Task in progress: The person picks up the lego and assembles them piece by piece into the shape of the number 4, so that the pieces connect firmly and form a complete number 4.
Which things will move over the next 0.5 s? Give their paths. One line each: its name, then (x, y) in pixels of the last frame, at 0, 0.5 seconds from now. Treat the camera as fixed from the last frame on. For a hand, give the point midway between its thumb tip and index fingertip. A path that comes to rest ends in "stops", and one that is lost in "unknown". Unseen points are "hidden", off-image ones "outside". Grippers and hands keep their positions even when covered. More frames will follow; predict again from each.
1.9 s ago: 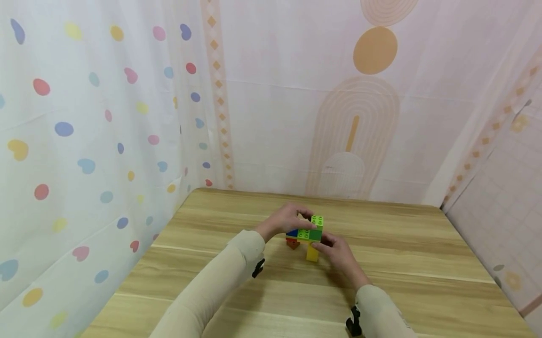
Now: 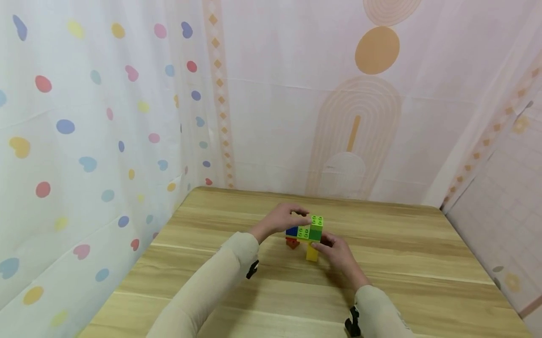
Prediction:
left hand: (297, 216) (270, 197)

